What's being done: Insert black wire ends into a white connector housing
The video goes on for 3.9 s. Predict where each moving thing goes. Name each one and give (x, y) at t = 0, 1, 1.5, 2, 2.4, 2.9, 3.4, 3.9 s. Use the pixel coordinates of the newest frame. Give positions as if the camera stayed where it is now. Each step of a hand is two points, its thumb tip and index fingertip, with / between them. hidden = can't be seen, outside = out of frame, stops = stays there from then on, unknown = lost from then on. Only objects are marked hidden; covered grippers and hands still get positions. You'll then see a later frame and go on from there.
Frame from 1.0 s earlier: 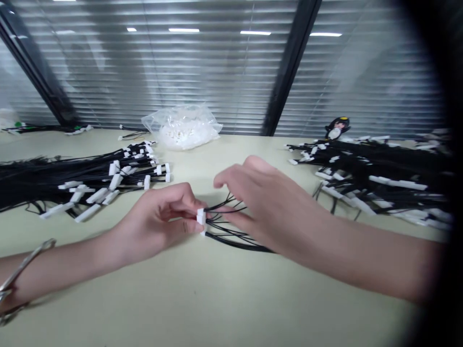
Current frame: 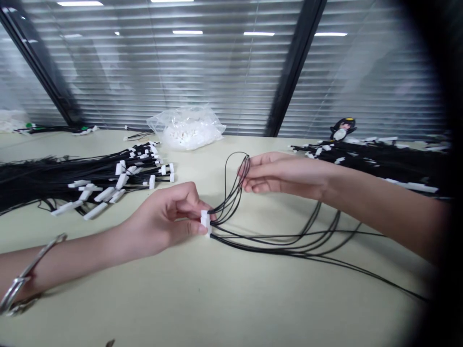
white connector housing: (205, 219) (203, 212) (203, 208) stops
black wire harness: (250, 212) (239, 200) (254, 209) (253, 209) (240, 215) (238, 215) stops
left hand: (210, 228)/(191, 218) (210, 222)/(197, 214) (210, 220)/(196, 209) (211, 216)/(194, 205) (209, 218)/(194, 206) stops
right hand: (241, 173)/(239, 180) (230, 208)/(236, 221) unknown

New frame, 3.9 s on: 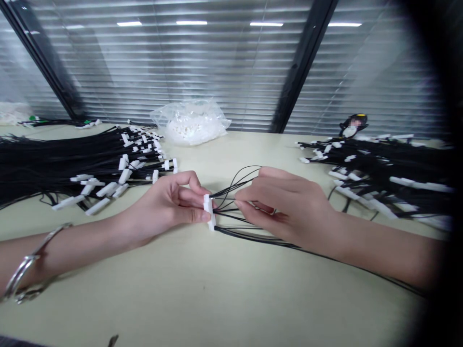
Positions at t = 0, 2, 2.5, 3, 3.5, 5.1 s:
white connector housing: (208, 204) (205, 202) (205, 202) (208, 206) (209, 207) (211, 216)
black wire harness: (242, 214) (248, 209) (257, 206) (257, 213) (241, 210) (256, 201)

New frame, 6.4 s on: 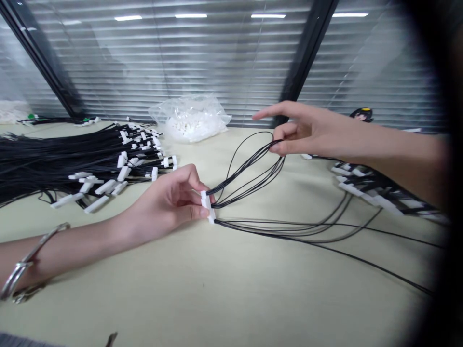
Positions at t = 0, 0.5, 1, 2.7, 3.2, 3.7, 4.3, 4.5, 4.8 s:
white connector housing: (205, 200) (203, 196) (201, 196) (200, 195) (199, 191) (204, 192) (206, 198) stops
black wire harness: (260, 188) (262, 181) (254, 184) (253, 181) (257, 188) (246, 201) (239, 193) stops
left hand: (212, 210)/(199, 195) (210, 206)/(197, 192) (209, 205)/(195, 191) (211, 204)/(195, 193) (207, 201)/(191, 188) (209, 204)/(197, 187) (212, 211)/(199, 193) stops
right hand: (273, 147)/(255, 128) (278, 131)/(275, 142) (261, 144)/(259, 144) (247, 213)/(236, 226) unknown

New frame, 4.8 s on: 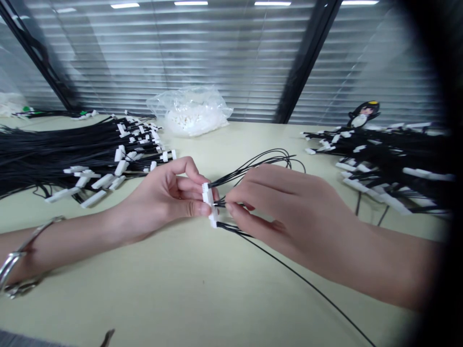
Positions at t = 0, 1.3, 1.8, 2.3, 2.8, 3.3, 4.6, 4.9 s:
white connector housing: (208, 195) (204, 190) (201, 183) (204, 188) (206, 191) stops
black wire harness: (241, 188) (252, 179) (259, 180) (259, 187) (247, 173) (247, 174) (252, 183) (251, 183)
left hand: (213, 209)/(201, 191) (212, 201)/(197, 187) (209, 198)/(195, 181) (211, 201)/(196, 186) (213, 204)/(201, 188) (214, 206)/(201, 189) (211, 201)/(194, 186) (211, 202)/(194, 188)
right hand: (236, 202)/(245, 215) (250, 213)/(243, 224) unknown

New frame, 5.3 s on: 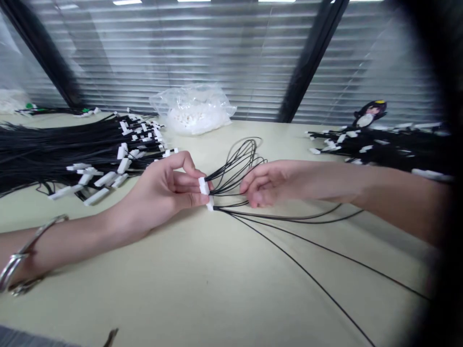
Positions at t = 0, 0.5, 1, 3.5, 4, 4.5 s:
black wire harness: (242, 183) (246, 180) (255, 180) (264, 187) (289, 189) (274, 192)
left hand: (214, 197)/(195, 183) (214, 198)/(195, 183) (214, 198)/(196, 185) (210, 191)/(197, 172) (209, 195)/(196, 176) (211, 193)/(197, 172)
right hand: (259, 188)/(241, 191) (253, 197)/(238, 188) (255, 210)/(270, 231) unknown

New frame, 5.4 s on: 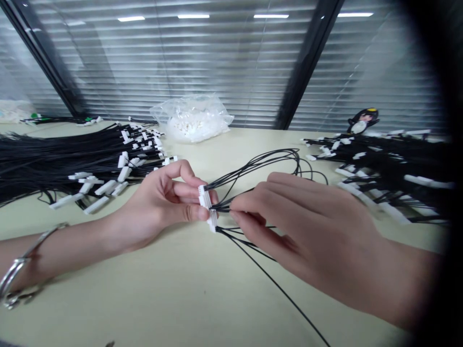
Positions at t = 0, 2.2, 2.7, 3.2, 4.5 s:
white connector housing: (205, 198) (196, 182) (202, 195) (208, 204) (210, 209)
black wire harness: (250, 188) (250, 180) (245, 177) (248, 181) (248, 188)
left hand: (211, 212)/(198, 192) (205, 194)/(188, 180) (212, 209)/(192, 192) (216, 219)/(194, 202) (217, 225)/(206, 206)

